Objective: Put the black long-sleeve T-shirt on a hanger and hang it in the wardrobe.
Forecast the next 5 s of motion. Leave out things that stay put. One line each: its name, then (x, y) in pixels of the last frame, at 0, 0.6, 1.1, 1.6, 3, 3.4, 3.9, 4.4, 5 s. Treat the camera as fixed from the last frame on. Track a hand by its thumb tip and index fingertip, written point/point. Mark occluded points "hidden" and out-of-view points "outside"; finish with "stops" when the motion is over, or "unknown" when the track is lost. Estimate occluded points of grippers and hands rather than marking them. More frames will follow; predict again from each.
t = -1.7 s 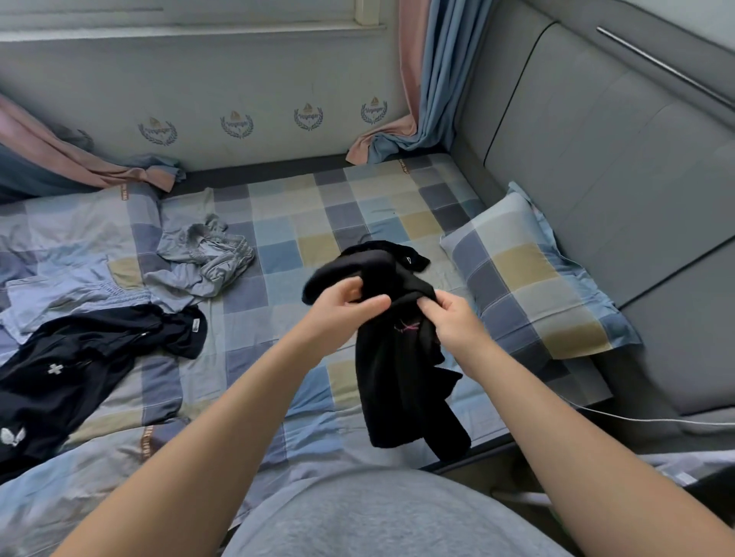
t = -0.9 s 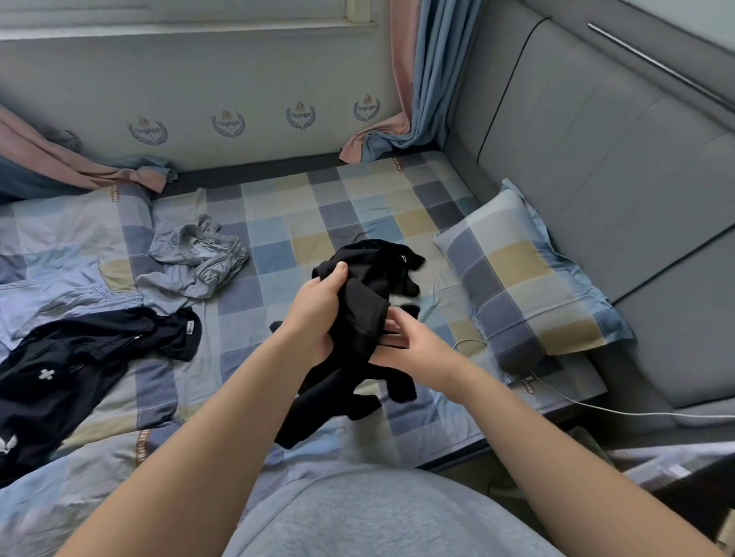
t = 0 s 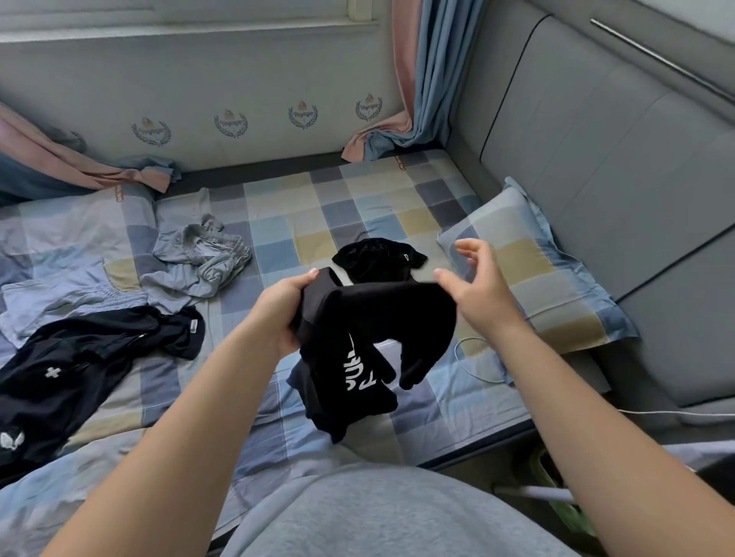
black long-sleeve T-shirt: (362, 342) (356, 347) (358, 352) (399, 346) (303, 476) outside hidden hidden hidden
left hand: (320, 274)/(331, 288) (330, 272)/(336, 275) (337, 266)/(345, 259) (358, 333)/(356, 331) (282, 376)/(268, 384) outside unknown
right hand: (435, 271)/(449, 248) (416, 278)/(405, 277) (359, 334)/(363, 333) (444, 274)/(429, 269) (457, 549)/outside outside unknown

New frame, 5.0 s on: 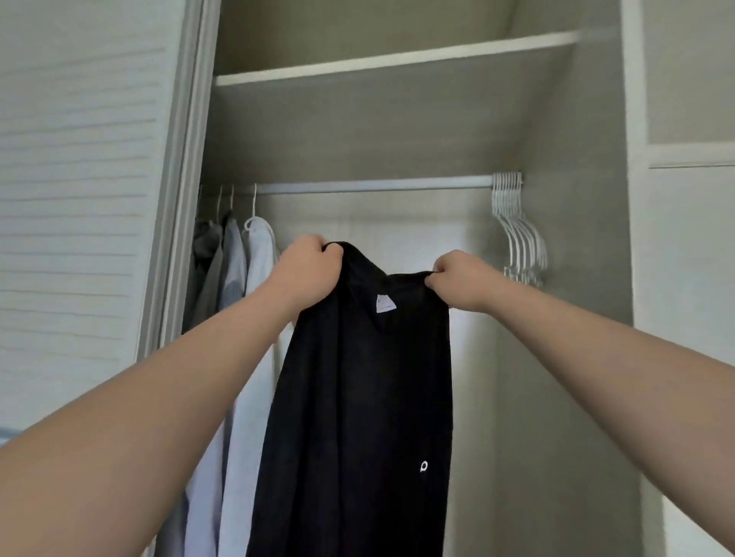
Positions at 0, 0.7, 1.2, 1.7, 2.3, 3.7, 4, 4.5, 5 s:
black long-sleeve T-shirt: (362, 419) (390, 348) (375, 342) (342, 341) (326, 343) hidden hidden hidden hidden
white wire hanger: hidden hidden hidden (496, 226) (448, 170) hidden hidden hidden hidden
left hand: (328, 247)/(323, 261) (388, 220)/(386, 228) (376, 228)/(369, 229) (348, 221)/(341, 224) (312, 149)/(313, 155) unknown
right hand: (435, 279)/(441, 287) (502, 221)/(498, 200) (519, 208)/(516, 198) (523, 198)/(526, 189) (515, 184)/(507, 182) unknown

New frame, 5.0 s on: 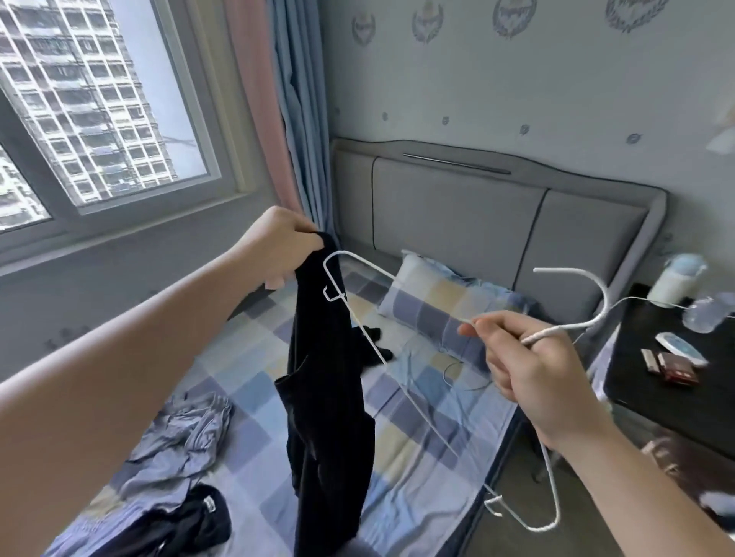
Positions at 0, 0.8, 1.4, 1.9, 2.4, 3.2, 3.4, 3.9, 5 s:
black long-sleeve T-shirt: (327, 413) (377, 456) (363, 447) (362, 476) (369, 472) (370, 496) (371, 491) (353, 484) (346, 495)
white wire hanger: (465, 373) (458, 431) (453, 420) (419, 404) (394, 372) (392, 391) (392, 392) (354, 397) (354, 417)
left hand: (314, 241)/(324, 255) (419, 362)/(445, 357) (378, 358)/(379, 361) (389, 376)/(388, 386) (374, 360)/(377, 374) (384, 379)/(373, 404) (381, 384)/(375, 409) (337, 391)/(337, 413) (338, 418)/(326, 448)
right hand: (481, 321)/(462, 335) (445, 377)/(430, 390) (484, 387)/(472, 384) (470, 402)/(461, 396) (471, 416)/(462, 401) (407, 463)/(430, 459) (417, 465)/(416, 451) (462, 466)/(470, 471) (457, 409)/(456, 414)

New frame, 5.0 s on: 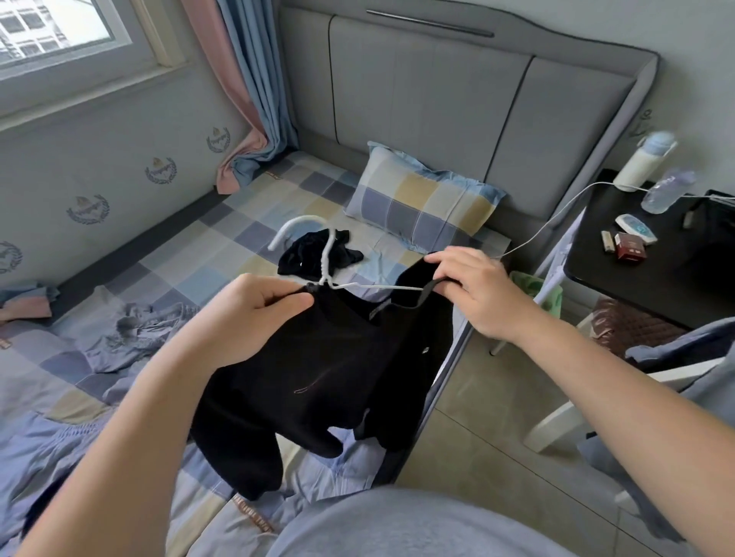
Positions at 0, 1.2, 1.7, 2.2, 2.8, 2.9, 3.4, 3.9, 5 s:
black long-sleeve T-shirt: (327, 368) (388, 356) (360, 356) (375, 370) (355, 354) (357, 348) (446, 362) outside outside
white wire hanger: (330, 296) (420, 273) (412, 274) (394, 274) (350, 258) (347, 246) (497, 275) outside hidden
left hand: (312, 296)/(302, 326) (243, 269)/(256, 262) (245, 268)/(266, 252) (280, 278)/(293, 272) (242, 277)/(257, 274) (245, 271)/(260, 267) (380, 259)/(392, 256) (705, 393)/outside outside
right hand: (436, 282)/(434, 288) (436, 259)/(451, 286) (425, 266)/(428, 295) (439, 308)/(434, 288) (487, 298)/(491, 296) (495, 309)/(504, 307) (594, 345)/(589, 348) outside unknown

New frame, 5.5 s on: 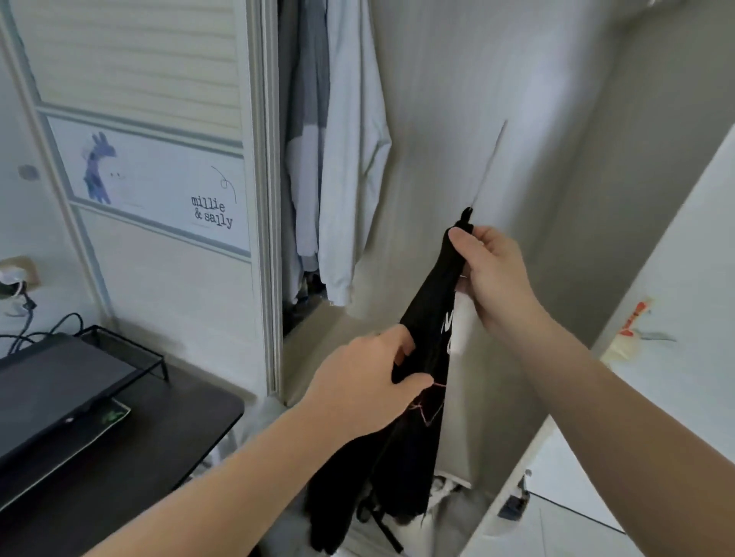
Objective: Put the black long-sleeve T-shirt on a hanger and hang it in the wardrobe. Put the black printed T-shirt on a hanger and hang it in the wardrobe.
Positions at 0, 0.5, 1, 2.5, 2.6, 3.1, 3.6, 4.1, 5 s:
black long-sleeve T-shirt: (408, 402) (405, 201) (421, 62) (391, 56) (380, 55) (351, 62) (377, 88) (377, 88) hidden
white wire hanger: (470, 212) outside outside outside outside outside outside hidden hidden
left hand: (431, 373)/(415, 357) (406, 137)/(399, 137) (424, 5)/outside (374, 29)/(385, 5) (365, 24)/outside (335, 19)/outside (322, 37)/(311, 10) (144, 257)/(66, 193) unknown
right hand: (452, 235)/(452, 244) (442, 10)/(440, 25) outside outside outside outside outside (204, 205)/(164, 141) unknown

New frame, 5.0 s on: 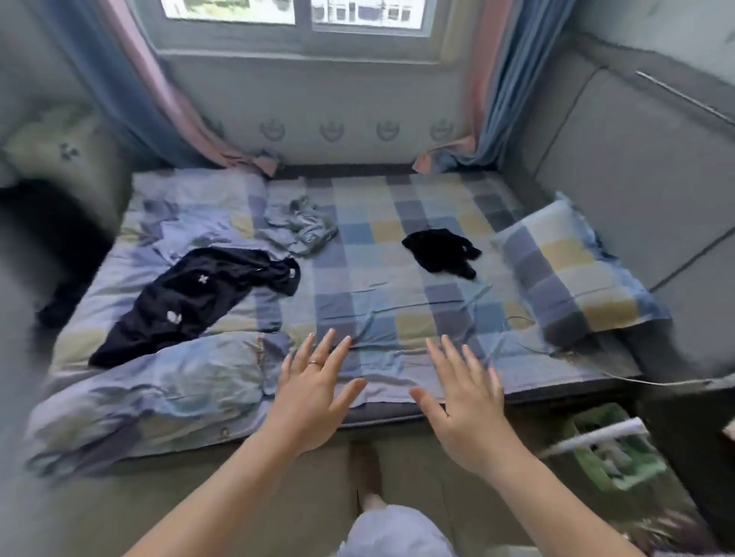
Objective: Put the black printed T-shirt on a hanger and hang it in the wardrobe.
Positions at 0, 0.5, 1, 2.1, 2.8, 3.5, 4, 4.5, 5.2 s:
black printed T-shirt: (195, 293) (195, 293) (195, 293) (190, 289) (188, 295) (239, 273) (309, 230) (349, 212) (352, 179)
left hand: (359, 379)/(349, 331) (241, 320)/(224, 301) (207, 300)/(197, 294) (242, 285)/(243, 268) (219, 313)/(221, 313) (238, 250)/(243, 253) (296, 177)/(298, 175) (334, 180)/(336, 180) (371, 181)/(365, 177)
right hand: (420, 386)/(427, 335) (302, 299)/(307, 274) (258, 277)/(261, 263) (257, 291)/(266, 273) (271, 277)/(271, 281) (306, 252)/(309, 247) (314, 257)/(318, 258) (381, 173)/(385, 199) (381, 100)/(363, 112)

